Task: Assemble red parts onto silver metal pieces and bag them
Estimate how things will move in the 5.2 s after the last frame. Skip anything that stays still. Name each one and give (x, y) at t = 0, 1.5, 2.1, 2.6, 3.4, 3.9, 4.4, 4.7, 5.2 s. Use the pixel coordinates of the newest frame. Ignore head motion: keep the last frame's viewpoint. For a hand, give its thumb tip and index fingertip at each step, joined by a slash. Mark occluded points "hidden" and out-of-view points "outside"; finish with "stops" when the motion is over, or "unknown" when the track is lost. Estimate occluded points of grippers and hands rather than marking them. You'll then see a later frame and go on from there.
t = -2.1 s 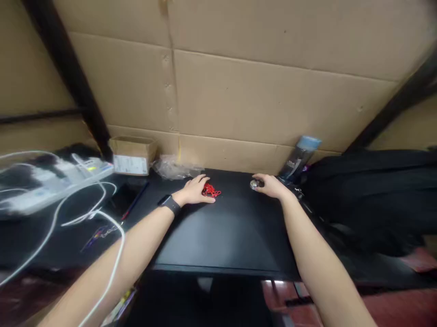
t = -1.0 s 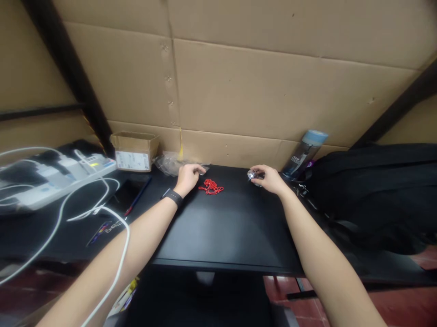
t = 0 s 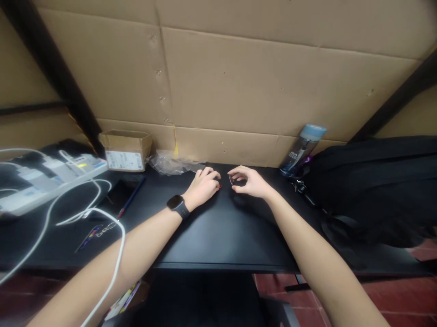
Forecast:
small red cord piece: (220, 186) (222, 177) (224, 179) (223, 179) (224, 178) (215, 196) (227, 181) (224, 179) (224, 181)
left hand: (219, 187)/(218, 190) (221, 177)/(224, 176) (223, 178)/(223, 179) (223, 179)/(224, 179) (222, 178)/(224, 179) (215, 199)/(221, 197) (222, 185)/(227, 188) (223, 180)/(222, 180) (224, 181)/(224, 182)
right hand: (234, 187)/(228, 175) (230, 184)/(226, 171) (227, 187)/(225, 171) (227, 186)/(224, 170) (226, 186)/(224, 170) (233, 180)/(231, 166) (234, 182)/(230, 169) (232, 183)/(229, 169) (227, 187)/(224, 170)

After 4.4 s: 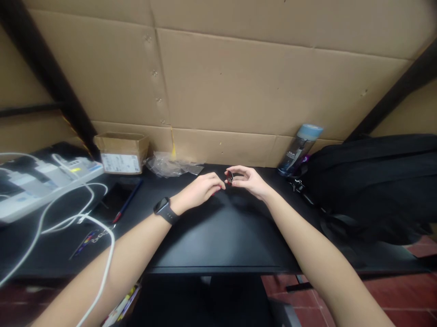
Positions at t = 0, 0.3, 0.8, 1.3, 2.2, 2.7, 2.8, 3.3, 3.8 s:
silver metal disc: (229, 178) (228, 178) (224, 179) (223, 178) (219, 180) (219, 180) (219, 180) (221, 174) (221, 177)
small red cord piece: (226, 183) (222, 181) (222, 183) (221, 181) hidden hidden hidden hidden (216, 178)
left hand: (220, 187)/(225, 190) (221, 183)/(220, 183) (222, 184)/(222, 184) (221, 181)/(221, 181) (216, 179)/(218, 181) (219, 182)/(219, 181) (220, 183)/(220, 178) (222, 180)/(220, 167) (222, 188)/(223, 170)
right hand: (232, 184)/(228, 171) (231, 186)/(227, 171) (226, 189)/(222, 172) (224, 189)/(221, 172) (220, 189)/(219, 171) (219, 190)/(220, 172) (220, 189)/(221, 171) (222, 187)/(223, 168) (225, 180)/(223, 178)

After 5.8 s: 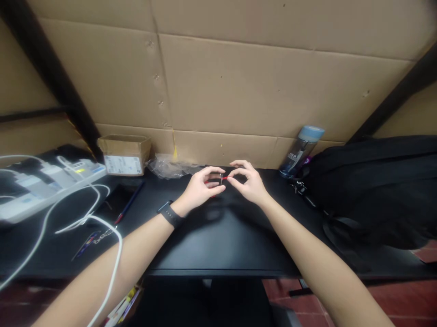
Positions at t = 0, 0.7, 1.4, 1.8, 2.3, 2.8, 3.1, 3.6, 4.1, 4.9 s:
silver metal disc: (221, 179) (229, 186) stops
silver metal disc: hidden hidden (254, 181) (255, 180) (254, 180) (254, 179) (236, 176) (223, 182) stops
small red cord piece: (225, 178) (232, 185) (231, 189) (231, 189) (231, 189) (231, 189) (231, 189) hidden hidden hidden
small red cord piece: hidden hidden (213, 190) (217, 186) (217, 185) stops
left hand: (224, 188)/(224, 174) (217, 193)/(221, 187) (212, 197)/(211, 198) (213, 186)/(214, 189) (214, 186)/(219, 183) (214, 186)/(219, 182) (219, 184)/(223, 185) (221, 182)/(223, 182) stops
right hand: (229, 179)/(229, 179) (234, 183)/(233, 185) (256, 185)/(252, 177) (257, 185)/(252, 177) (256, 185)/(253, 178) (256, 185)/(253, 177) (239, 188)/(234, 172) (226, 192)/(224, 175) (221, 190)/(223, 174) (219, 189)/(224, 173)

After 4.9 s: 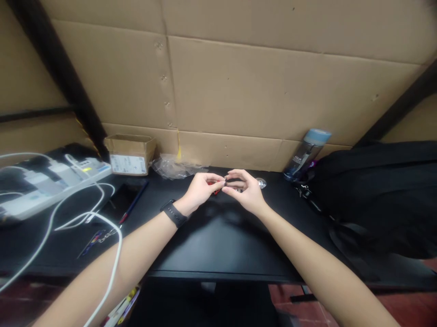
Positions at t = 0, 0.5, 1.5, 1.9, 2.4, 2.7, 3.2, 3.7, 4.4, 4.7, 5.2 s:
silver metal disc: (225, 183) (223, 184) (224, 184) (227, 181) (224, 180) (227, 182) (228, 184) (236, 186) (247, 195) stops
small red cord piece: (224, 183) (221, 184) hidden hidden hidden (221, 181) (228, 185) (238, 179) (249, 194) (248, 194) hidden
left hand: (228, 183)/(226, 182) (227, 185)/(225, 189) (226, 189)/(225, 191) (222, 172)/(227, 177) (226, 183)/(227, 170) (229, 192)/(230, 175) (227, 193)/(232, 180) (225, 196)/(233, 179) (201, 179)/(206, 178) (204, 179)/(208, 174) (198, 165)/(200, 154)
right hand: (224, 190)/(229, 174) (224, 190)/(224, 176) (222, 193)/(226, 174) (226, 190)/(230, 171) (231, 183)/(231, 175) (229, 183)/(229, 184) (233, 186)/(231, 186) (241, 179)/(241, 180) (248, 185)/(245, 181) (245, 187)/(242, 183) (244, 187)/(241, 184)

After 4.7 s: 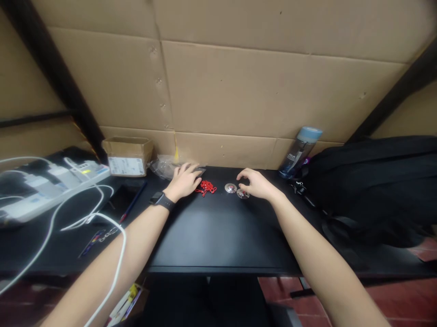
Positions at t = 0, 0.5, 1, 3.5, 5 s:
small clear plastic bag: (198, 170) (196, 172) (192, 167) hidden (225, 214)
left hand: (201, 179)/(205, 174) (194, 165)/(196, 154) (184, 160)/(186, 142) unknown
right hand: (241, 185)/(238, 182) (240, 186)/(237, 183) (240, 185)/(237, 183) (165, 169)/(173, 162) (247, 190)/(245, 191)

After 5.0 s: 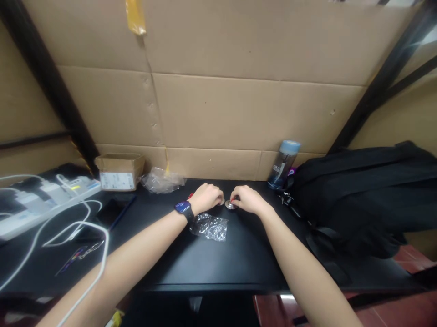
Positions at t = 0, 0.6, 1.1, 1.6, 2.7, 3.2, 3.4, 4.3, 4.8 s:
silver metal disc: (221, 201) (205, 188) (204, 192) (206, 192) (207, 202) (223, 200) (224, 197) (213, 222) (214, 219)
silver metal disc: (230, 205) (217, 186) (205, 192) (207, 191) (208, 202) (223, 200) (225, 197) (213, 222) (214, 219)
small red cord piece: (232, 202) (223, 185) (210, 192) (210, 191) (212, 204) (228, 199) (229, 196) (217, 219) (219, 217)
left hand: (221, 201)/(222, 202) (204, 188)/(203, 182) (203, 191)/(202, 186) (205, 193)/(208, 188) (210, 204)/(215, 201) (196, 220)/(208, 225) (197, 227)/(203, 228) (200, 235)/(208, 220) (195, 236)/(209, 223)
right hand: (234, 202)/(232, 202) (224, 184)/(222, 185) (212, 193)/(209, 193) (213, 192)/(209, 191) (212, 209)/(204, 194) (227, 207)/(219, 197) (229, 204)/(221, 194) (222, 227)/(209, 220) (222, 226)/(209, 219)

